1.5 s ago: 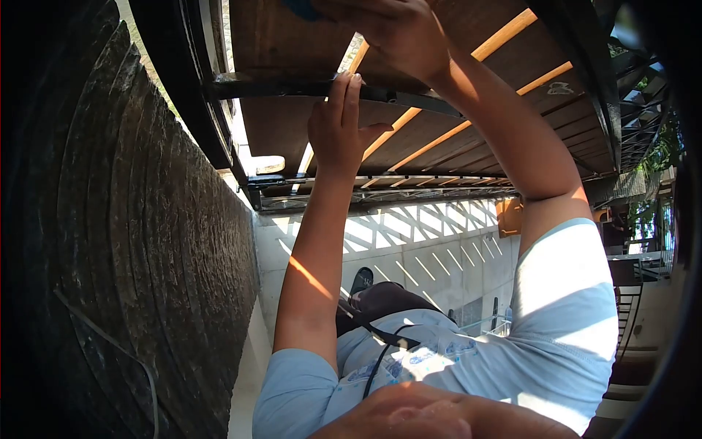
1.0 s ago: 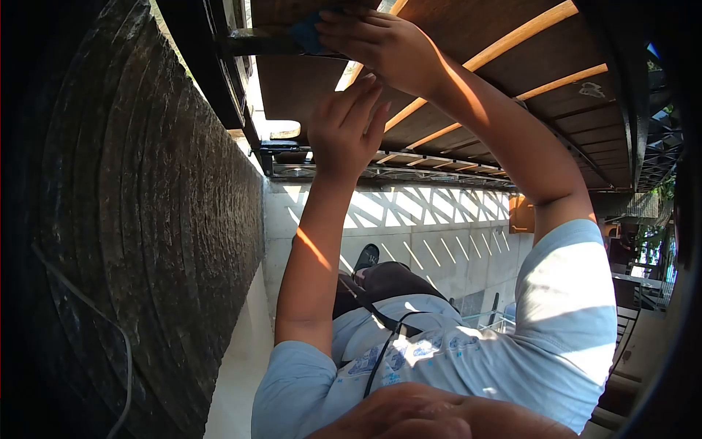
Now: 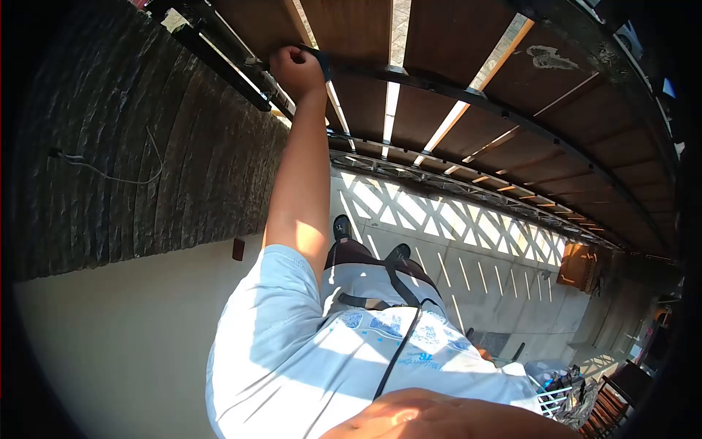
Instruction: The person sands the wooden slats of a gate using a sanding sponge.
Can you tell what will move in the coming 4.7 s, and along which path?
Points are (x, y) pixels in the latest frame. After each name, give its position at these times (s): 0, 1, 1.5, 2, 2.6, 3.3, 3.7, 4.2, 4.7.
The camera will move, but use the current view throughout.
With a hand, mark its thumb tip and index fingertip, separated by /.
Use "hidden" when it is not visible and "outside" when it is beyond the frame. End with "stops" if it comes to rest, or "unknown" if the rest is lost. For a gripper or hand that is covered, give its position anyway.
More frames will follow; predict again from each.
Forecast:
reddish-brown sanding pad with blue backing: (315, 58) (277, 49) (303, 50) hidden hidden hidden hidden hidden (271, 48)
left hand: (300, 53)/(298, 52) (300, 49)/(297, 53) (317, 46)/(319, 57) (299, 43)/(303, 52) (284, 56)/(269, 54) (297, 52)/(282, 49) (289, 48)/(273, 46) (282, 47)/(269, 46) (291, 47)/(274, 45)
right hand: (463, 345)/(468, 344) (475, 283)/(477, 278) (462, 106)/(461, 81) (468, 64)/(474, 44) (487, 59)/(486, 52) (500, 63)/(500, 47) (487, 58)/(490, 47) (484, 54)/(500, 47) (473, 51)/(489, 43)

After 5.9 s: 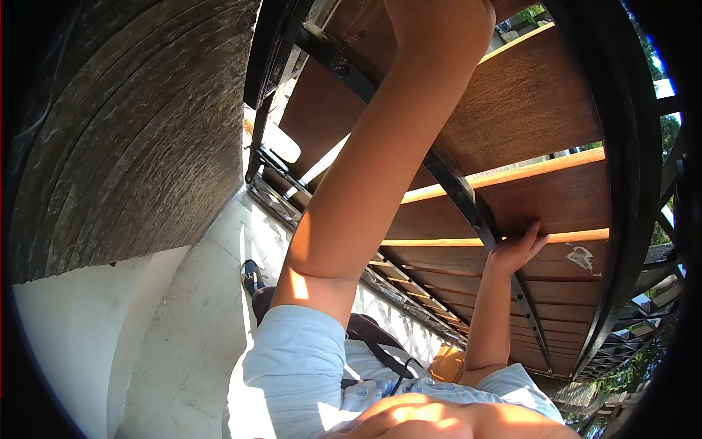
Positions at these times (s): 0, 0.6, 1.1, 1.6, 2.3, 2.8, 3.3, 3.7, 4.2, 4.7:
reddish-brown sanding pad with blue backing: hidden (514, 27) (520, 35) hidden hidden hidden hidden hidden outside outside
left hand: outside (506, 23)/outside (507, 34)/(511, 0) outside outside (538, 32)/(513, 12) (509, 14)/outside (499, 41)/(496, 13) (437, 17)/outside (399, 29)/outside

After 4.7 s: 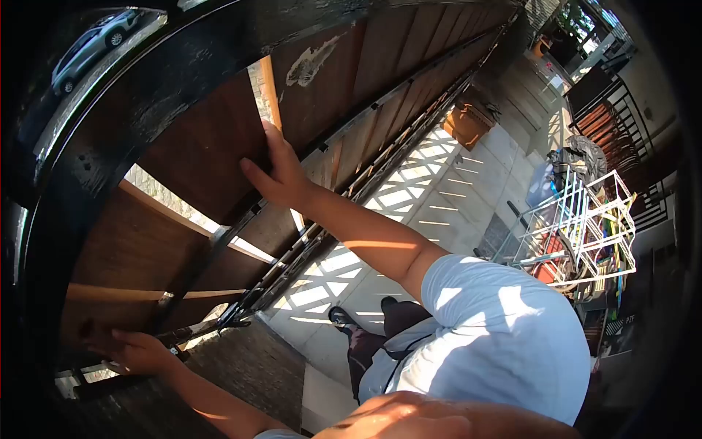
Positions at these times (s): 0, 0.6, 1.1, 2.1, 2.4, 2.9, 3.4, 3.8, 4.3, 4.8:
reddish-brown sanding pad with blue backing: (94, 334) (128, 328) (140, 313) (128, 312) (107, 338) (214, 346) (383, 344) (433, 361) (395, 396) (386, 363)
left hand: (120, 326)/(98, 324) (140, 322)/(127, 319) (157, 314)/(140, 303) (147, 310)/(128, 303) (124, 322)/(105, 317) (230, 347)/(213, 335) (383, 351)/(370, 345) (433, 375)/(428, 372) (394, 405)/(389, 403) outside
right hand: (243, 165)/(250, 120) (238, 169)/(242, 126) (246, 153)/(245, 134) (247, 146)/(251, 124) (240, 153)/(247, 127) (247, 184)/(256, 146) (386, 343)/(372, 344) (438, 372)/(431, 372) (395, 398)/(390, 394) (383, 363)/(380, 361)

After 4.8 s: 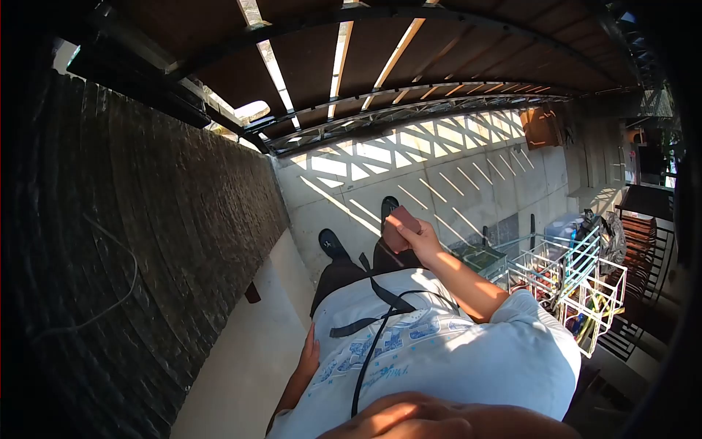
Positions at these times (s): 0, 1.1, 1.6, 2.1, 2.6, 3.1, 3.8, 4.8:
reddish-brown sanding pad with blue backing: (399, 229) (424, 235) (421, 231) (420, 231) hidden hidden (442, 247) hidden
left hand: (320, 341)/(314, 325) (375, 325)/(374, 315) (377, 327)/(378, 323) (348, 246)/(348, 233) (429, 157)/(462, 142) (345, 241)/(346, 223) (369, 335)/(365, 315) (303, 9)/(246, 2)
right hand: (398, 226)/(394, 225) (423, 233)/(420, 230) (421, 231)/(418, 227) (416, 231)/(416, 227) (411, 231)/(409, 226) (416, 233)/(414, 229) (444, 252)/(438, 251) outside

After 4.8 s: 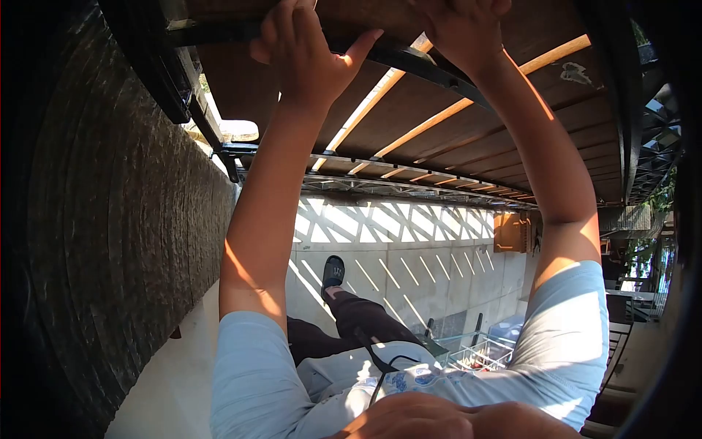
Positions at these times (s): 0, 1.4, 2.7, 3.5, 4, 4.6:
reddish-brown sanding pad with blue backing: hidden hidden outside (361, 23) (385, 31) hidden
left hand: (376, 28)/outside (373, 56)/(313, 2) (322, 48)/(308, 24) (321, 49)/(305, 26) (319, 46)/(304, 22) (327, 45)/(304, 24)
right hand: outside (398, 5)/outside (356, 3)/outside (374, 31)/(359, 25) (405, 49)/(391, 36) (406, 48)/(391, 33)

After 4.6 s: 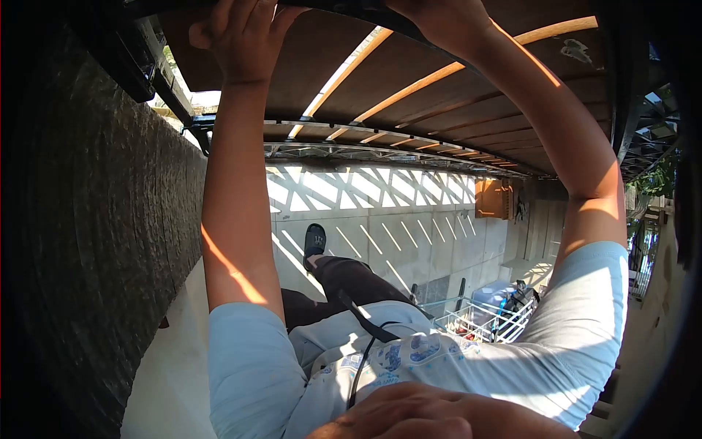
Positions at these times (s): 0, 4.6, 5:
right hand: (397, 4)/outside outside outside

